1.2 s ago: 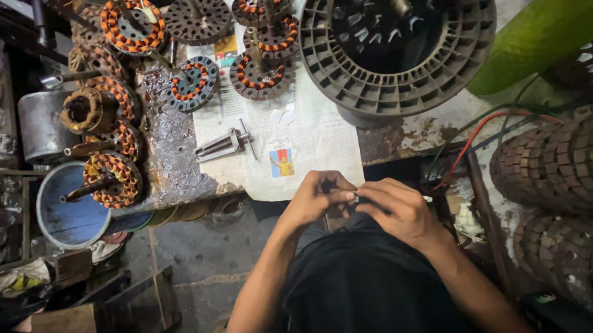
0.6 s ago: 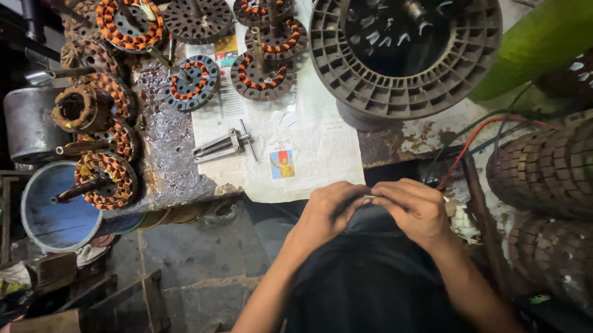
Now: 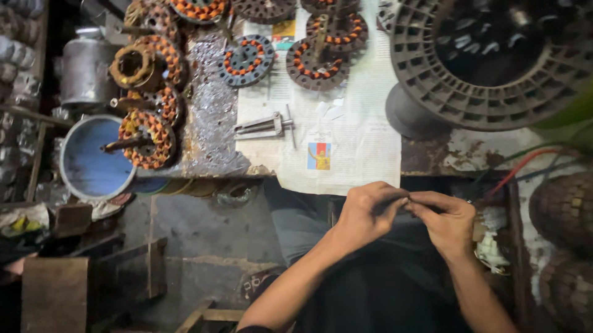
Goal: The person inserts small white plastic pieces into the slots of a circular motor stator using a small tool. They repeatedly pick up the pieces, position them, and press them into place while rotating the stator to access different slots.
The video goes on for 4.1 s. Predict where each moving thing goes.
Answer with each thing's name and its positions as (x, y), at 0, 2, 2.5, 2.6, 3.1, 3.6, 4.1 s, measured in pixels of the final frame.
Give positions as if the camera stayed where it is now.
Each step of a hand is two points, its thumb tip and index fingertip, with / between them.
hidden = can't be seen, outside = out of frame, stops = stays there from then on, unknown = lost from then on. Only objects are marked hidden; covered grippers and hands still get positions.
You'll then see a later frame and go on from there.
silver stator with orange coil ring: hidden outside outside (58, 302) (213, 91) (207, 96) (204, 103)
thin white-tipped tool: (466, 203) hidden hidden hidden hidden hidden (571, 74)
small white plastic insert: (408, 198) hidden hidden hidden (519, 43) (533, 45) (522, 15)
left hand: (404, 200)/(407, 193) outside/(60, 294) outside (58, 311)/(42, 294) (207, 94)/(198, 95) (188, 91)/(175, 118) (382, 56)/(374, 28)

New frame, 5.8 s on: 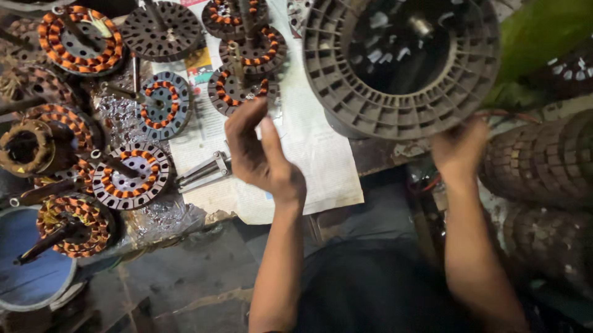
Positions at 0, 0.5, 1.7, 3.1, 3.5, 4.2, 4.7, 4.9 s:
dark stator with white slot inserts: (412, 26) (412, 26) (412, 26) (412, 26) (412, 26) outside (393, 2) (394, 1)
thin white-tipped tool: hidden hidden hidden hidden hidden (441, 71) (414, 69) (423, 77)
small white plastic insert: hidden hidden (355, 197) (355, 208) (365, 214) (361, 63) (352, 68) (349, 69)
left hand: (266, 118)/(261, 104) (264, 188)/(262, 181) (358, 202)/(351, 200) (352, 207)/(351, 207) (363, 222)/(365, 211) (333, 62)/(320, 34) (324, 63)/(316, 39) (325, 64)/(317, 42)
right hand: (434, 116)/(445, 98) (399, 98)/(402, 86) (366, 207)/(364, 195) (363, 210)/(366, 204) (373, 218)/(379, 213) (367, 67)/(376, 57) (352, 62)/(349, 57) (352, 67)/(347, 58)

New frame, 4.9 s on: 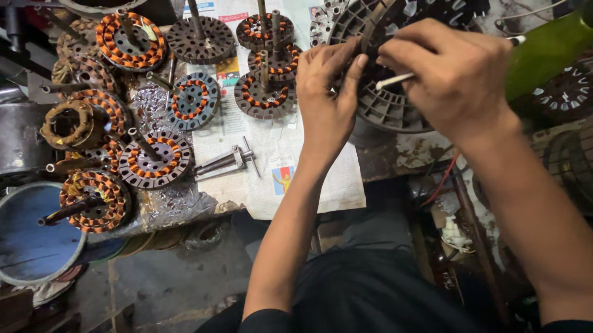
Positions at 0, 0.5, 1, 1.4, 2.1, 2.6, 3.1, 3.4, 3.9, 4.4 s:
dark stator with white slot inserts: (422, 19) (424, 18) (433, 9) (431, 12) (457, 7) (457, 7) (457, 7) outside outside (446, 15)
thin white-tipped tool: (449, 63) (438, 76) (439, 73) (427, 75) (518, 101) (520, 96) (483, 91) (447, 73) (448, 69) outside
small white plastic insert: (385, 58) (378, 61) (381, 48) (402, 64) (441, 96) (422, 85) (430, 56) (402, 41) (398, 48) (404, 43)
left hand: (363, 57)/(358, 38) (366, 55)/(359, 34) (370, 52)/(363, 32) (367, 56)/(362, 36) (432, 113)/(442, 78) (414, 93)/(415, 75) (385, 63)/(374, 23) (374, 46)/(369, 15) (372, 47)/(369, 19) (379, 54)/(374, 24)
right hand: (389, 54)/(386, 45) (396, 58)/(384, 52) (388, 55)/(395, 44) (380, 52)/(395, 61) (448, 87)/(452, 82) (427, 96)/(434, 59) (429, 61)/(446, 44) (406, 50)/(412, 36) (396, 63)/(405, 38) (421, 28)/outside

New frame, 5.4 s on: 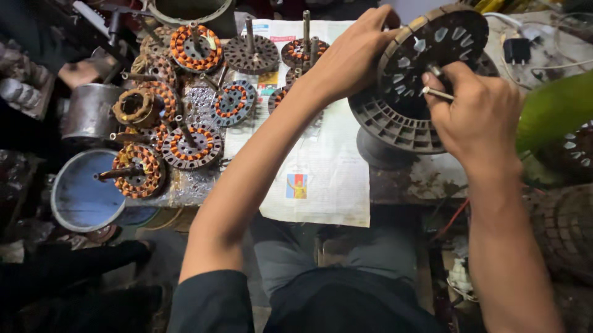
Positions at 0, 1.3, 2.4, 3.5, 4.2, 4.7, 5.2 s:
dark stator with white slot inserts: (431, 57) (389, 100) (384, 34) (444, 57) stops
green plastic bottle: (559, 106) (559, 106) (559, 106) (588, 46) (580, 51) (583, 53) (557, 87)
thin white-tipped tool: (445, 95) (486, 110) (518, 175) (502, 151) (519, 149) (501, 141) (480, 151)
large grey plastic spool: (419, 97) (419, 97) (484, 128) (423, 144) (434, 147) (423, 136) (452, 127)
left hand: (389, 56)/(408, 33) (377, 88)/(364, 74) (384, 7)/(387, 3) (506, 52)/(533, 4) (523, 96)/(538, 33) (521, 91)/(537, 29) (351, 113)/(345, 107)
right hand: (424, 74)/(439, 78) (434, 106)/(437, 101) (448, 156)/(483, 135) (425, 155)/(451, 125) (457, 155)/(469, 127) (435, 140)/(447, 113) (406, 157)/(429, 126)

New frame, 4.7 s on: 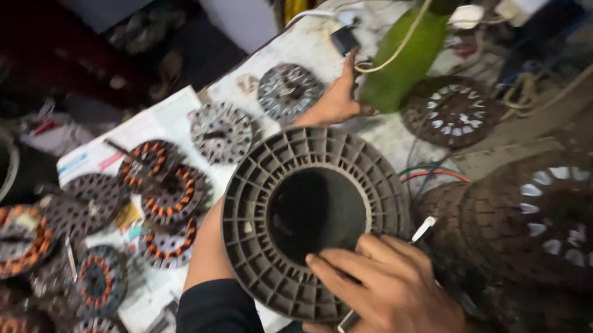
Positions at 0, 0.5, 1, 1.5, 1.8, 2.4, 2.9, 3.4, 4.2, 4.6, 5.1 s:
blue-grey stator with orange coil ring: (100, 280) (100, 280) (100, 280) (118, 287) (110, 287) (355, 250) (292, 208) (273, 209) stops
green plastic bottle: (406, 57) (370, 106) stops
thin white-tipped tool: (389, 273) (375, 313) outside outside outside outside (344, 232) (254, 237) (193, 240) (237, 302) (239, 306)
large grey plastic spool: (317, 222) (332, 208) (324, 215) (302, 211) (301, 215) (297, 223) stops
left hand: (377, 107)/(357, 45) (224, 269)/(214, 260) outside (92, 296)/(81, 290) (64, 312)/(58, 307) (308, 270)/(301, 237) outside/(150, 292) (158, 275)/(116, 273) (67, 226)/(65, 212) outside/(33, 330) outside
right hand: (323, 311)/(319, 256) outside/(308, 287) outside outside outside outside/(406, 306) (298, 271)/(292, 242) outside (172, 239)/(175, 226) (195, 290)/(212, 301) (196, 291)/(216, 300)

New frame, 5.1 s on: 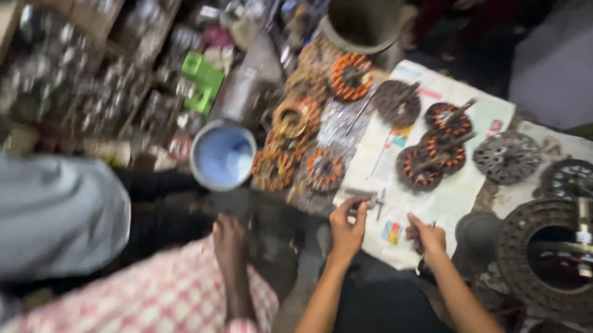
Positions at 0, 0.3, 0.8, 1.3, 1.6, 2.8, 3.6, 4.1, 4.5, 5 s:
blue-grey stator with orange coil ring: (580, 248) (580, 248) (580, 248) (580, 248) (580, 248) (580, 248) (580, 248) (580, 248) (580, 248) (544, 244)
bare dark stator with shaft: (397, 103) (397, 103) (397, 103) (397, 103) (397, 103) (377, 119) (348, 151) (364, 154) stops
thin white-tipped tool: (426, 248) (426, 256) (412, 255) (406, 266) (406, 262) (427, 238) (428, 232) (426, 237) (494, 298) (590, 256)
left hand: (364, 203)/(366, 199) (335, 255)/(335, 249) (306, 310)/(306, 303) (297, 286)/(299, 280) (303, 277)/(306, 270) (373, 89)/(372, 91) (352, 127)/(342, 127) (374, 113)/(372, 110) (345, 142)/(343, 133) (297, 144)/(300, 135)
right hand: (410, 216)/(410, 230) (411, 225)/(411, 237) (393, 228)/(395, 237) (395, 234)/(393, 242) (394, 231)/(394, 242) (409, 221)/(410, 239) (408, 217)/(408, 234) (409, 223)/(409, 239) (462, 307)/(469, 279) (552, 262)/(567, 239)

